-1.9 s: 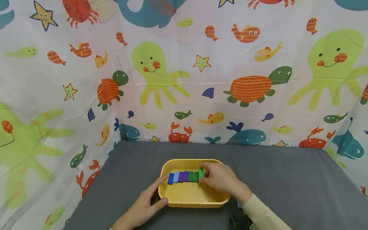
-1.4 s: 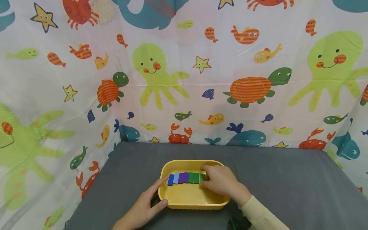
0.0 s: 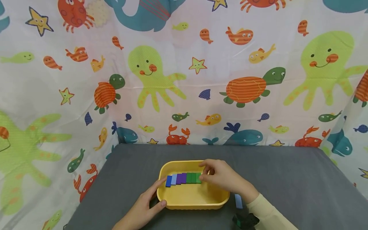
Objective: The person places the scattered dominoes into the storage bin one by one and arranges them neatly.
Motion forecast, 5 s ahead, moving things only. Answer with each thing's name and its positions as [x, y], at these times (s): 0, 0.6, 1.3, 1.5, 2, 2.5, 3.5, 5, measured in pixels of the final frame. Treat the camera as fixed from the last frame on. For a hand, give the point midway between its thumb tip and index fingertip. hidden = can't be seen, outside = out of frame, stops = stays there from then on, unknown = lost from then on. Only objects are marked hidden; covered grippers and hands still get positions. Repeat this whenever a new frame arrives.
right hand: [200, 171] [208, 167] [220, 167] [222, 168] [224, 170] [229, 173] [237, 181] [238, 202]

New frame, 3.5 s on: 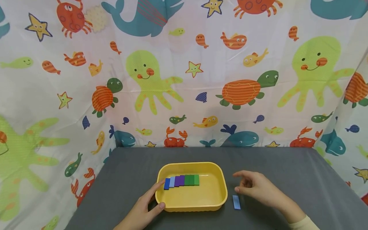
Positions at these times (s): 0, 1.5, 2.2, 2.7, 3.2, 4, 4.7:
light blue domino: [236, 202] [236, 201] [238, 196] [237, 191] [236, 185] [231, 172] [217, 169]
right hand: [234, 182] [236, 202] [236, 197] [235, 191] [234, 185] [229, 172] [216, 169]

